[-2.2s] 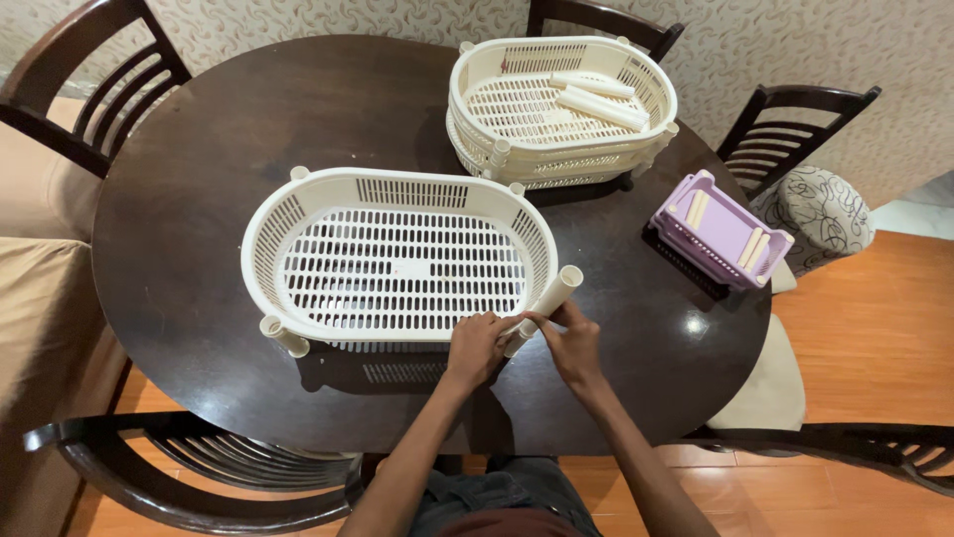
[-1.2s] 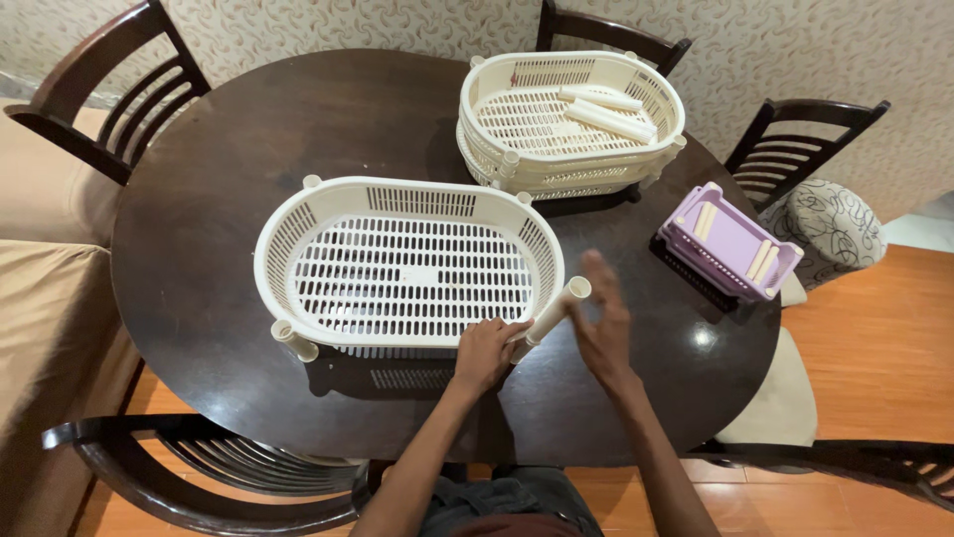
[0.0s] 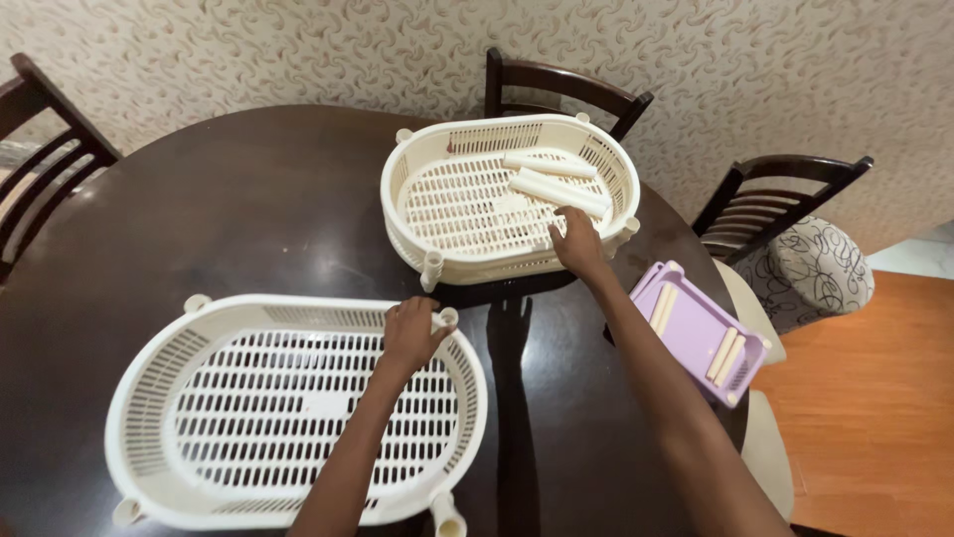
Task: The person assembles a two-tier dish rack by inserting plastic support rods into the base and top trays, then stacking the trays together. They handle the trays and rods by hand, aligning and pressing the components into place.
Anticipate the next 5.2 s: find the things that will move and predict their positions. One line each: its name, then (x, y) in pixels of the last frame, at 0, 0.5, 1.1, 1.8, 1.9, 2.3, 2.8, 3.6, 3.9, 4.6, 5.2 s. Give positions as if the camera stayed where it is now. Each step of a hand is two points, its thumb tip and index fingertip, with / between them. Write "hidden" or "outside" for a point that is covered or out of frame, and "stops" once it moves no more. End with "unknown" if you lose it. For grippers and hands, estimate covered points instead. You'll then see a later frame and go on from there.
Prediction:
white plastic support rod: (556, 195) (556, 195) (535, 196) (546, 257) (516, 279) (466, 301) (449, 308) stops
left hand: (454, 326)/(437, 306) (457, 333)/(431, 322) (461, 335)/(437, 329) (459, 327)/(447, 315) (457, 328)/(448, 315) (463, 355)/(453, 318) (465, 355)/(454, 320) (419, 328)/(426, 316) stops
right hand: (551, 228)/(559, 213) (553, 227)/(565, 209) (535, 211)/(543, 208) (547, 264)/(545, 248) (507, 286)/(510, 262) (468, 311)/(468, 292) (461, 319)/(453, 304) (462, 322)/(461, 303) (454, 319)/(451, 289) (458, 320)/(455, 300) (449, 333)/(456, 310)

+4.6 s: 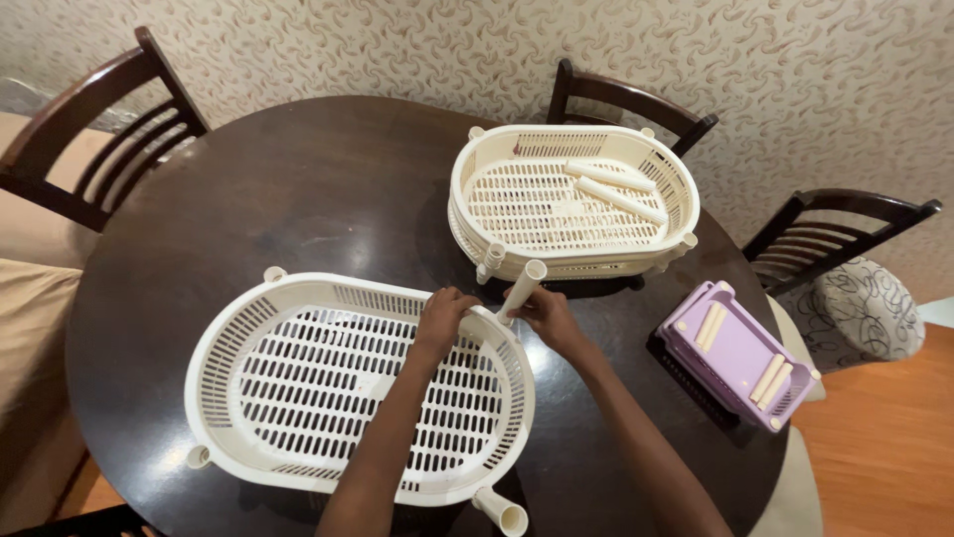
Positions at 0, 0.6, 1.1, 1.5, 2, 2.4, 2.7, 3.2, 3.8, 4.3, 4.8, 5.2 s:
white oval slotted tray with feet: (359, 388) (361, 387) (360, 387) (363, 390) (364, 389) (364, 395) (360, 388) (368, 375) (368, 375) (402, 387) (437, 401) (440, 402)
white plastic support rod: (520, 292) (521, 292) (523, 292) (524, 290) (527, 291) (523, 297) (543, 282) stops
white plastic support rod: (620, 201) (620, 201) (620, 201) (620, 201) (620, 201) (620, 201) (620, 201) (612, 204) (621, 168) (407, 206) (303, 274) (301, 271)
left hand: (467, 313)/(477, 304) (470, 312)/(477, 303) (470, 314)/(477, 305) (468, 312)/(478, 305) (468, 315)/(479, 306) (467, 319)/(477, 307) (465, 321)/(477, 307) (477, 279)/(483, 261) (396, 248)/(389, 223) (255, 415)/(223, 384) (310, 375)/(272, 342) (292, 359)/(290, 333)
right hand: (510, 313)/(509, 293) (499, 324)/(507, 304) (496, 317)/(515, 304) (500, 307)/(509, 303) (501, 309)/(508, 300) (514, 332)/(520, 308) (607, 245)/(614, 236) (602, 225)/(621, 199) (597, 182)/(611, 165) (400, 223)/(407, 196) (305, 282)/(310, 248) (308, 282)/(312, 247)

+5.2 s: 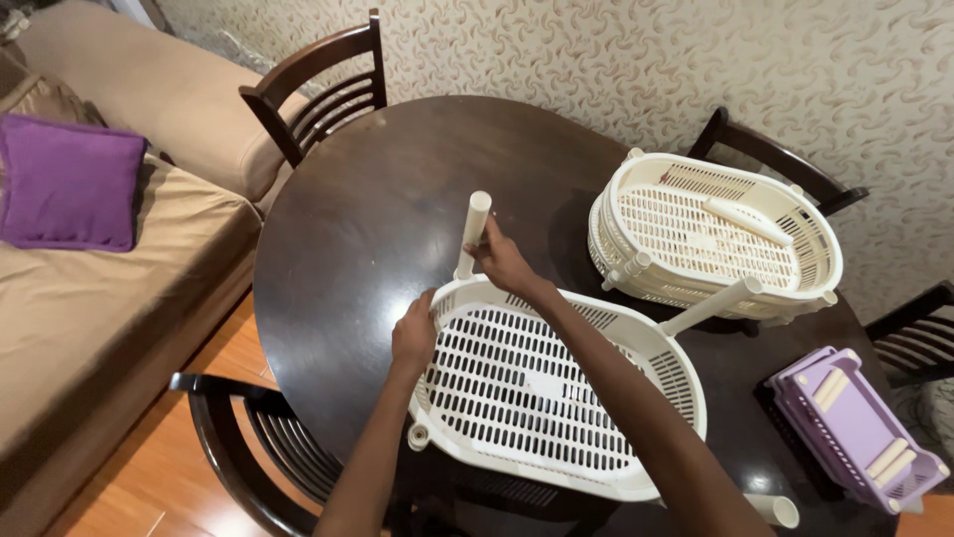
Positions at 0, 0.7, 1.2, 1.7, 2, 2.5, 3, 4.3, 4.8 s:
white oval slotted tray with feet: (552, 386) (555, 391) (556, 388) (555, 388) (560, 388) (550, 381) (547, 366) stops
white plastic support rod: (748, 222) (748, 222) (748, 222) (748, 222) (748, 222) (748, 222) (748, 222) (748, 214) (822, 276)
left hand: (430, 311)/(432, 288) (437, 319)/(436, 300) (436, 318)/(436, 300) (435, 319)/(434, 301) (436, 319)/(433, 300) (426, 314)/(424, 292) (633, 259)/(646, 248) (670, 272)/(654, 265) (579, 261)/(574, 251)
right hand: (466, 248)/(475, 218) (460, 272)/(474, 260) (461, 273)/(470, 258) (465, 280)/(465, 267) (458, 275)/(466, 261) (539, 326)/(550, 304) (824, 278)/(824, 267) (736, 221)/(742, 214) (829, 275)/(831, 256)

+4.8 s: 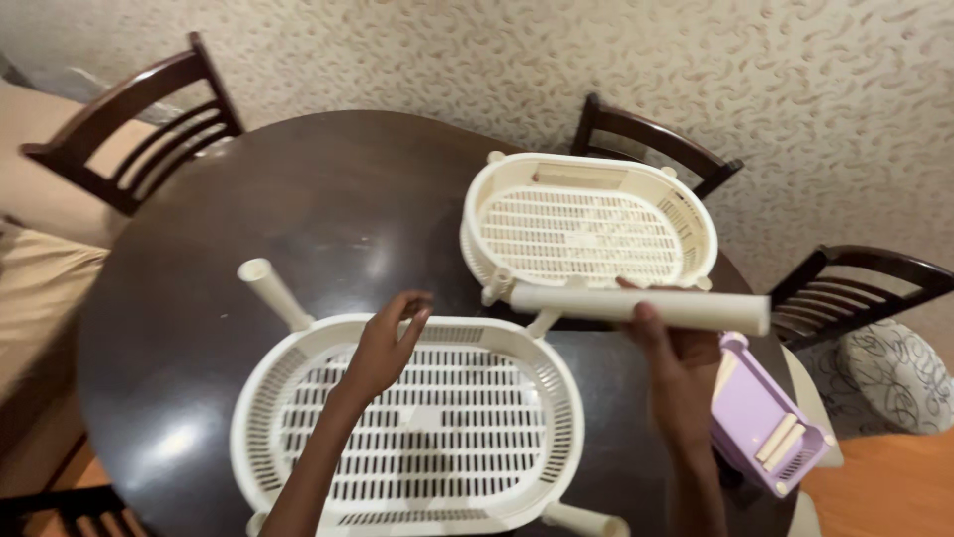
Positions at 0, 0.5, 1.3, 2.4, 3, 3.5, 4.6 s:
white oval slotted tray with feet: (408, 424) (408, 424) (430, 432) (435, 423) (441, 425) (440, 415) (398, 400)
white plastic support rod: (641, 309) (367, 438) (267, 524) (261, 505) (269, 503) (279, 481) (186, 496)
left hand: (426, 312)/(426, 300) outside/(312, 462) (324, 529)/(301, 471) (298, 515)/(294, 495) (301, 515)/(292, 497) (295, 513)/(290, 494) (372, 474)/(357, 492)
right hand: (643, 309)/(647, 286) (375, 425)/(384, 408) (281, 525)/(283, 495) (272, 519)/(290, 473) (277, 516)/(286, 487) (293, 506)/(287, 478) (421, 497)/(451, 413)

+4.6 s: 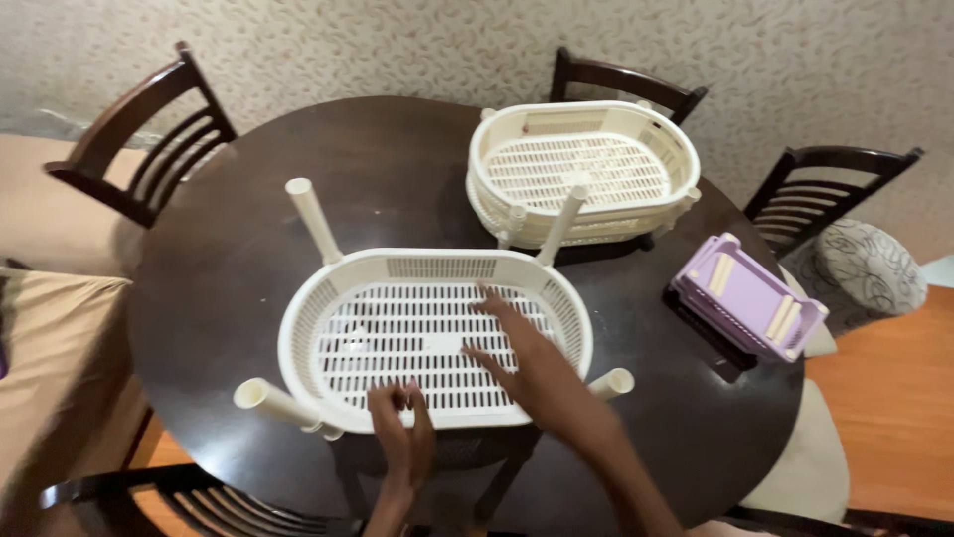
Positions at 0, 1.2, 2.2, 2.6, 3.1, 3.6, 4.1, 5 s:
cream oval slotted tray: (584, 164) (570, 169) (579, 164) (588, 137) (564, 89) (519, 69) (468, 88) (471, 109)
left hand: (414, 384)/(404, 402) (510, 229)/(521, 218) (504, 218)/(517, 208) (511, 195)/(525, 190) (479, 147)/(488, 135) (406, 107)/(415, 95) (295, 66)/(300, 26) (276, 132)/(212, 73)
right hand: (469, 357)/(481, 292) (672, 212)/(668, 200) (685, 210)/(682, 197) (623, 221)/(624, 204) (677, 175)/(721, 117) (682, 139)/(689, 111) (728, 33)/(670, 68) (675, 129)/(664, 134)

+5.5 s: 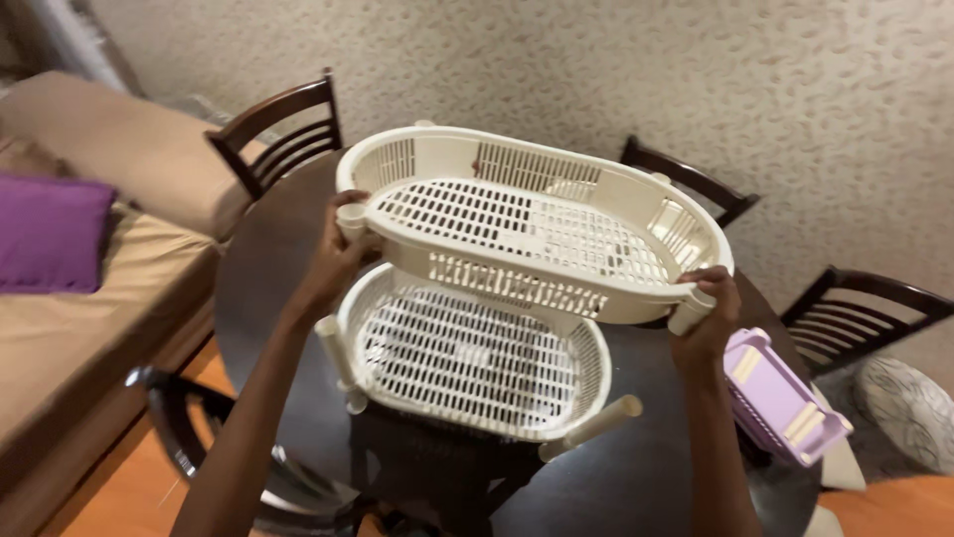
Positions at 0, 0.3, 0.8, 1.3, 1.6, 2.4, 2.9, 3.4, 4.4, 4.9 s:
cream oval slotted tray: (532, 224) (506, 232) (486, 234) (486, 246) (501, 245) (510, 246) stops
white plastic support rod: (337, 355) (337, 355) (337, 355) (336, 344) (340, 334) (345, 345) (344, 344) (345, 347) (351, 341) (349, 339)
left hand: (374, 233)/(360, 196) (334, 223)/(347, 222) (338, 239)/(356, 244) (380, 329)/(343, 287) (368, 314)/(360, 301) (332, 287)/(386, 289) (363, 287)/(391, 296) (359, 283)/(392, 299) (359, 268)/(400, 283) (351, 270)/(392, 294)
right hand: (711, 283)/(701, 277) (683, 284)/(668, 285) (466, 330)/(493, 270) (457, 328)/(489, 306) (461, 332)/(487, 310) (467, 331)/(490, 317) (468, 334)/(490, 324) (470, 335)/(492, 323) (449, 313)/(464, 305) (439, 239)/(457, 236)

